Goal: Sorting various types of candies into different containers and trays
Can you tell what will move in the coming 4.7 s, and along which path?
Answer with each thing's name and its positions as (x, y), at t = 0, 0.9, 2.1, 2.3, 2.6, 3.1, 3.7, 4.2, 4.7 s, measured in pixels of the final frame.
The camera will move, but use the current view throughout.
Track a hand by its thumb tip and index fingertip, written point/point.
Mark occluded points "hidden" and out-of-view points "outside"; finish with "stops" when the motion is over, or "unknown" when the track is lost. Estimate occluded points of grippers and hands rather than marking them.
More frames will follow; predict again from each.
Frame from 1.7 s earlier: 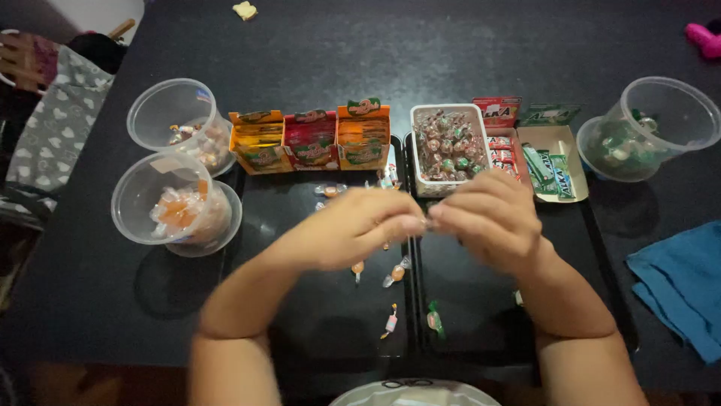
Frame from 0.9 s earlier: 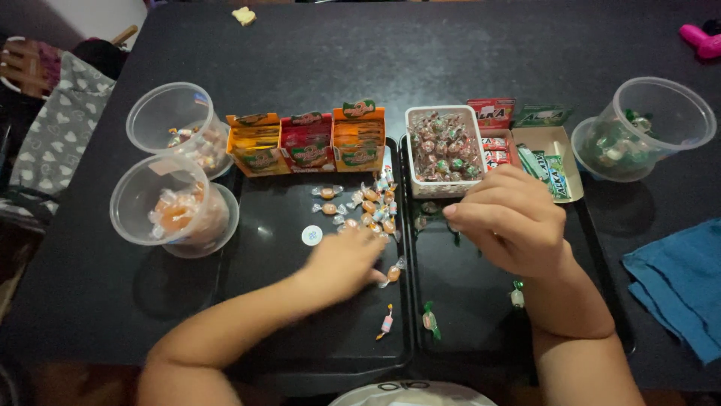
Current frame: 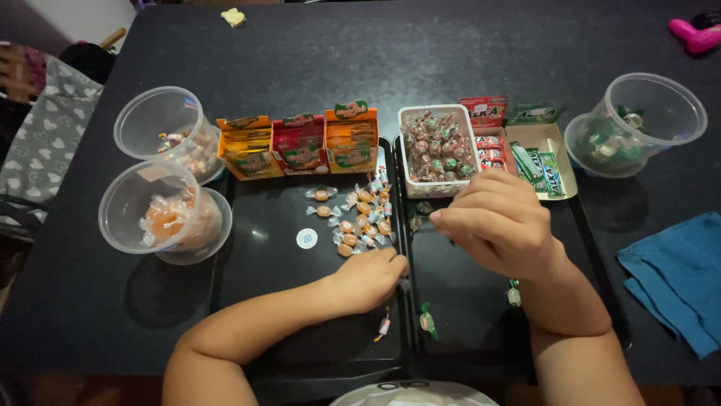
orange candy in clear wrapper: hidden (448, 203) (426, 190) (435, 191) (449, 190) hidden hidden hidden hidden
orange candy in clear wrapper: (354, 280) (354, 280) (354, 280) (354, 280) (354, 280) (354, 280) hidden hidden (423, 217)
left hand: (397, 279)/(397, 271) (428, 201)/(429, 191) (420, 176)/(422, 174) (426, 187)/(414, 177) (442, 210)/(430, 210) (318, 196)/(328, 199) (365, 292)/(374, 264) (392, 252)/(397, 247) (431, 239)/(432, 232)
right hand: (441, 220)/(426, 221) (432, 209)/(447, 188) (453, 190)/(430, 197) (455, 191)/(447, 177) (455, 191)/(469, 160) (429, 221)/(424, 187) (432, 225)/(428, 200) (424, 227)/(422, 201) (415, 236)/(403, 203)

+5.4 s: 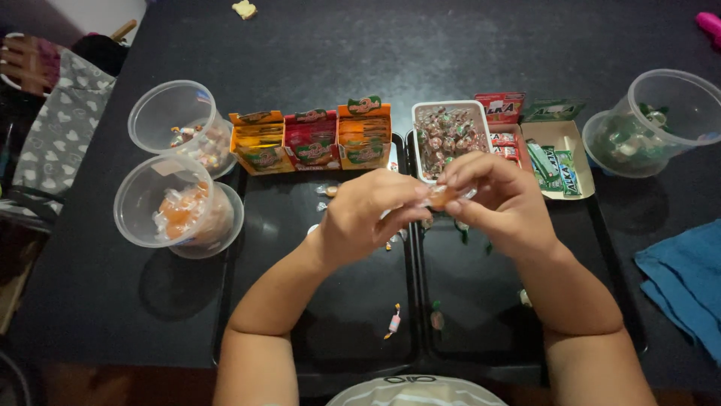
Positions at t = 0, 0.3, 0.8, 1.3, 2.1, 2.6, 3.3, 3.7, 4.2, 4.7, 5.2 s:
orange candy in clear wrapper: (439, 197) (430, 192) hidden hidden hidden (174, 190) hidden hidden hidden hidden hidden
pink and blue wrapped candy: (376, 235) (376, 235) (376, 235) (376, 235) (376, 235) (376, 235) (423, 208) (460, 188) (455, 189) (448, 191) (451, 218)
left hand: (431, 210)/(429, 191) (420, 183)/(420, 174) (435, 210)/(451, 215) (431, 191)/(439, 208) (430, 204)/(442, 200) (178, 189)/(165, 185) (389, 237)/(392, 236) (451, 193)/(457, 184) (437, 190)/(443, 188) (431, 183)/(429, 187) (446, 220)/(446, 222)
right hand: (447, 205)/(456, 188) (436, 205)/(432, 197) (437, 237)/(436, 242) (441, 231)/(436, 238) (436, 204)/(437, 182) (434, 227)/(425, 196) (443, 223)/(439, 193) (450, 206)/(444, 177) (449, 196)/(451, 178) (431, 222)/(441, 169) (457, 197)/(449, 226)

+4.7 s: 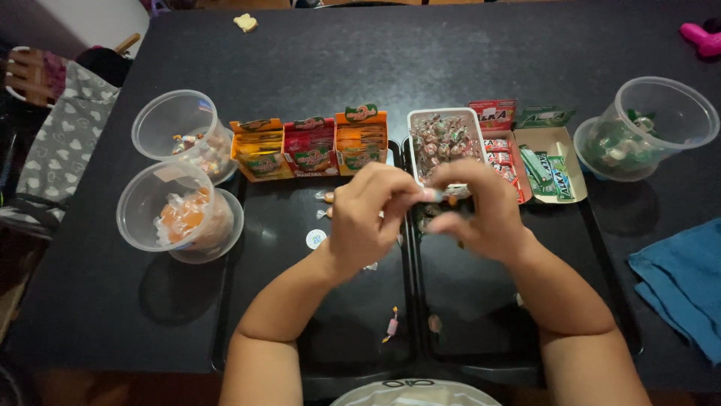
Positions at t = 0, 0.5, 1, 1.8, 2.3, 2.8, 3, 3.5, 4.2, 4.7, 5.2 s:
pink and blue wrapped candy: (436, 195) (439, 222) (430, 200) hidden hidden hidden hidden hidden hidden hidden hidden
orange candy in clear wrapper: (345, 248) (345, 248) (345, 248) (345, 248) hidden hidden hidden (426, 196) (429, 194) (420, 190) (430, 220)
left hand: (421, 189)/(420, 192) (436, 224)/(437, 226) (428, 209)/(429, 198) (196, 94)/(172, 83) (382, 281)/(389, 260) (353, 266)/(365, 245) (356, 247)/(361, 246) (432, 199)/(434, 184) (417, 201)/(422, 178) (419, 190)/(423, 191) (432, 215)/(432, 208)
right hand: (424, 227)/(433, 175) (448, 202)/(441, 231) (442, 199)/(431, 219) (437, 217)/(440, 211) (434, 236)/(429, 230) (432, 236)/(429, 233) (430, 237)/(425, 232) (428, 210)/(427, 165) (428, 201)/(428, 186) (432, 197)/(426, 193) (466, 192)/(419, 204)

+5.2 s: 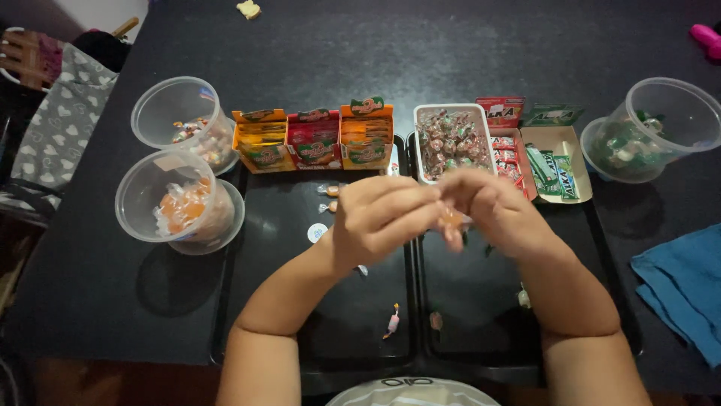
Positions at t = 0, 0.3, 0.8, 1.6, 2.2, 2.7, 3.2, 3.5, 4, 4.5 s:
orange candy in clear wrapper: (449, 218) (442, 200) hidden hidden (229, 128) hidden hidden hidden hidden hidden
orange candy in clear wrapper: (359, 267) (359, 267) (359, 267) (359, 267) (359, 267) (359, 267) (397, 242) (418, 229) (457, 203) (445, 205)
left hand: (450, 213)/(451, 205) (429, 197)/(438, 197) (436, 191)/(441, 197) (443, 231)/(421, 235) (223, 135)/(227, 119) (300, 240)/(317, 230) (380, 264)/(378, 263) (421, 263)/(427, 272) (436, 193)/(413, 190) (439, 210)/(450, 214)
right hand: (483, 189)/(431, 200) (445, 211)/(439, 196) (452, 208)/(455, 202) (449, 219)/(451, 203) (447, 217)/(452, 173) (448, 218)/(442, 193) (438, 225)/(434, 206) (424, 269)/(411, 228) (454, 198)/(459, 190) (448, 196)/(443, 223)

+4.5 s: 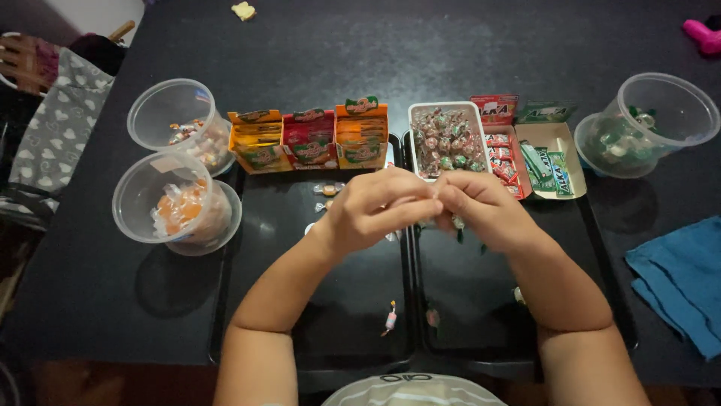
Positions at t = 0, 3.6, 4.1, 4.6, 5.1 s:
orange candy in clear wrapper: hidden hidden (423, 163) (428, 188) (407, 187)
right hand: (439, 190)/(435, 217) (390, 201)/(373, 183) (430, 178)/(429, 158) (431, 194)/(431, 182) (425, 177)/(418, 196)

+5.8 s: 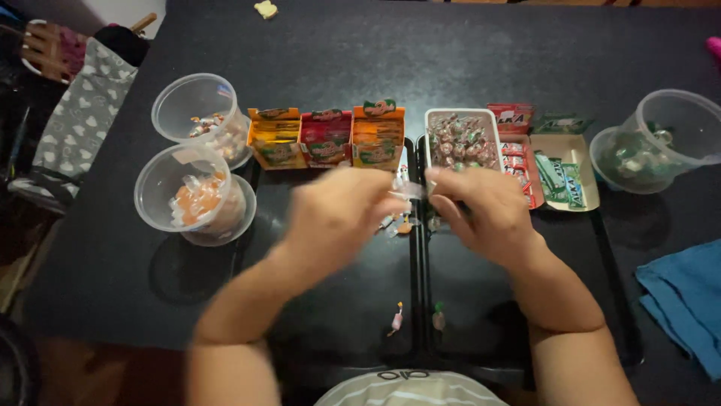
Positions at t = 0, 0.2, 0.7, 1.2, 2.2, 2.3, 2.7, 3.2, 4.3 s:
orange candy in clear wrapper: (403, 192) (210, 162) hidden hidden hidden hidden hidden hidden hidden
light blue wrapped candy: hidden (386, 219) hidden hidden (423, 167) (422, 176) (442, 181) (426, 180) hidden
left hand: (397, 195)/(382, 187) (220, 162)/(198, 164) (383, 286)/(390, 230) (406, 223)/(404, 173) (406, 171)/(410, 159) (409, 174)/(410, 164) (431, 189)/(443, 187) (429, 184)/(424, 173) (369, 263)/(378, 229)
right hand: (436, 194)/(428, 177) (429, 196)/(423, 177) (389, 224)/(383, 207) (399, 221)/(392, 203) (419, 193)/(428, 154) (422, 185)/(424, 167) (452, 169)/(447, 201) (437, 188)/(430, 195) (423, 203)/(422, 188)

